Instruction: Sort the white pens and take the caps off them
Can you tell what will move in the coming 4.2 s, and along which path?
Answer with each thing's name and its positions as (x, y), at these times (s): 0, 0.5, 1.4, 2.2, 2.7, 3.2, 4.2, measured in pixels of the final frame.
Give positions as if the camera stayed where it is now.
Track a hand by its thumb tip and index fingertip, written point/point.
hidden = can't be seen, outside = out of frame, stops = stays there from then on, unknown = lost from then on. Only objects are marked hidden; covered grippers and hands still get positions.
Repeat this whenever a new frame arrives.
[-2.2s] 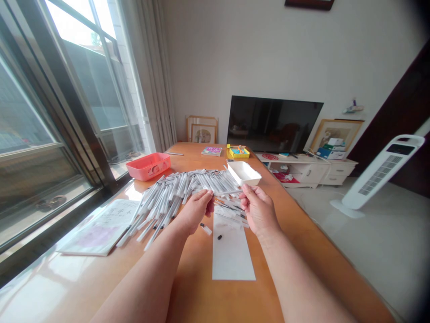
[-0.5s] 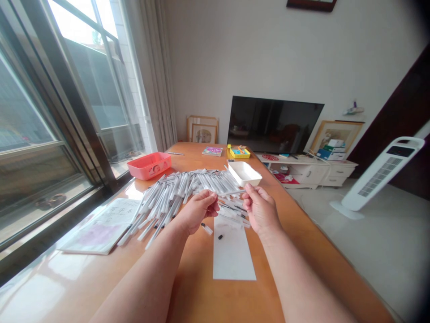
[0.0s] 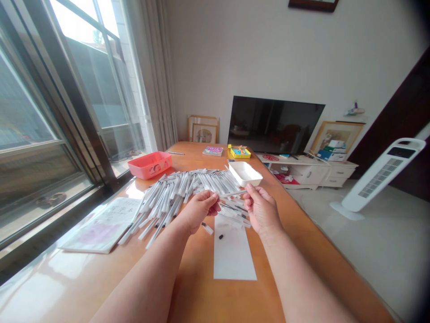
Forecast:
white pen with black tip: (232, 194) (232, 194) (222, 199) (219, 203) (163, 182) hidden hidden
left hand: (220, 194)/(218, 203) (222, 196)/(218, 202) (203, 197)/(201, 201) (213, 202)/(212, 203) (173, 185)/(171, 181) (188, 198)/(185, 200) (231, 208)/(231, 214)
right hand: (249, 185)/(250, 192) (249, 184)/(250, 192) (242, 201)/(241, 202) (234, 209)/(232, 212) (214, 220)/(210, 217) (220, 218)/(214, 216) (232, 192)/(228, 197)

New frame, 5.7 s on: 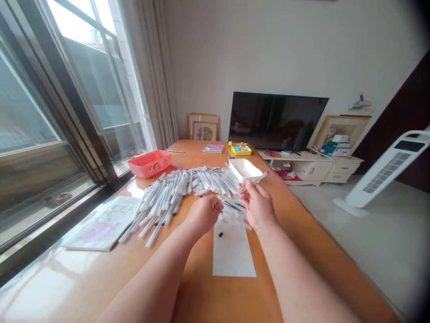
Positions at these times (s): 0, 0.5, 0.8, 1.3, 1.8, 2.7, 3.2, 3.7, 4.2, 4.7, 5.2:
white pen with black tip: (243, 184) (240, 186) (224, 200) (218, 203) (217, 202) (216, 201) (216, 196) (226, 191) stops
left hand: (220, 206)/(215, 213) (211, 203)/(218, 206) (210, 186)/(213, 185) (206, 182)/(210, 180) (206, 183)/(207, 182) (205, 182)/(205, 182) (203, 182)/(202, 181) (214, 187)/(211, 196) (215, 188)/(213, 202) (213, 188)/(211, 202) (211, 187)/(210, 203)
right hand: (250, 179)/(246, 185) (236, 186)/(232, 190) (224, 196)/(224, 211) (220, 201)/(216, 216) (220, 200)/(214, 212) (221, 196)/(215, 208) (224, 196)/(223, 209) (239, 187)/(242, 190) stops

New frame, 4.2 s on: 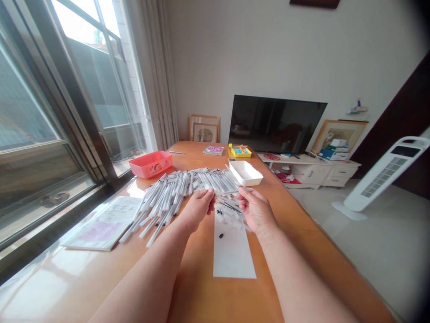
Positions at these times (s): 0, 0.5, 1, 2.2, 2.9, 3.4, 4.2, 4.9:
white pen with black tip: (227, 193) (227, 193) (226, 193) (221, 198) (216, 202) (166, 183) hidden hidden
left hand: (217, 189)/(214, 204) (215, 189)/(213, 203) (212, 188)/(212, 205) (207, 203)/(203, 207) (209, 202)/(210, 205) (177, 190)/(178, 186) (185, 198)/(188, 194) (190, 198)/(194, 196)
right hand: (240, 189)/(242, 193) (240, 189)/(241, 192) (240, 189)/(241, 192) (239, 201)/(240, 199) (236, 208)/(235, 208) (221, 221)/(218, 218) (232, 207)/(226, 205) (237, 207)/(231, 204)

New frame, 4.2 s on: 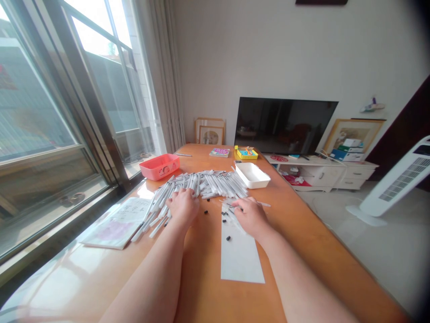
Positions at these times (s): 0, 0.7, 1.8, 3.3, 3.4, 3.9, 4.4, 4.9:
white pen with black tip: hidden hidden hidden hidden hidden (228, 199) (226, 208) (219, 202)
left hand: (193, 199)/(195, 196) (198, 200)/(201, 198) (201, 197)/(205, 194) (205, 189)/(206, 183) (201, 184)/(202, 180) (216, 191)/(218, 191) (213, 186)/(219, 187) (200, 185)/(203, 189)
right hand: (239, 210)/(233, 207) (244, 209)/(238, 207) (246, 206)/(239, 202) (245, 200)/(240, 198) (245, 200)/(240, 198) (231, 202)/(226, 200) (227, 201)/(219, 213) (222, 208)/(227, 219)

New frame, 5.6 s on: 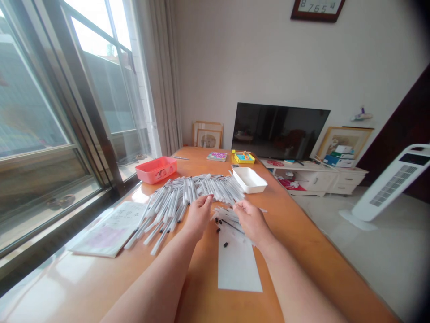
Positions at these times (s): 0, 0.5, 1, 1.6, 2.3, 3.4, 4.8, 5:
white pen with black tip: (224, 204) (225, 203) (222, 201) (222, 201) (221, 203) (221, 204) (230, 205) (235, 207)
left hand: (216, 196)/(218, 199) (214, 193)/(215, 195) (211, 192)/(212, 194) (210, 192)/(212, 194) (209, 191)/(211, 194) (208, 191)/(206, 198) (222, 205)/(220, 211) (230, 223)/(234, 219)
right hand: (235, 205)/(234, 212) (238, 198)/(233, 211) (234, 202)/(234, 211) (237, 199)/(232, 211) (233, 202)/(232, 210) (227, 208)/(230, 212) (246, 207)/(243, 208) (247, 207)/(243, 207)

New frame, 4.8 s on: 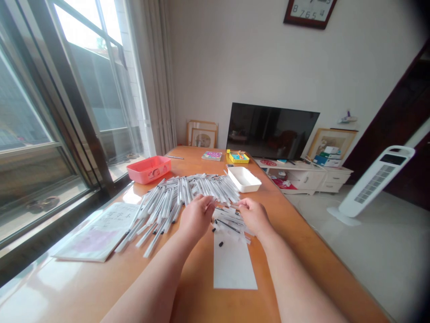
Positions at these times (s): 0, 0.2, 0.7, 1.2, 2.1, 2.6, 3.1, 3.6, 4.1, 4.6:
white pen with black tip: hidden hidden hidden hidden hidden (219, 209) (240, 199) stops
left hand: (217, 204)/(216, 210) (226, 222)/(229, 218) (208, 225)/(215, 227) (191, 214)/(195, 213) (187, 203)/(190, 202) (194, 197)/(194, 191) (224, 212)/(223, 207) (229, 208)/(224, 218) (226, 205)/(224, 218) (221, 207)/(217, 218)
right hand: (241, 207)/(238, 207) (241, 206)/(238, 206) (228, 224)/(227, 223) (226, 221)/(219, 212) (222, 223)/(217, 219) (224, 207)/(223, 211) (235, 195)/(230, 201) (237, 194)/(234, 202) (236, 194)/(232, 202) (242, 192)/(238, 200)

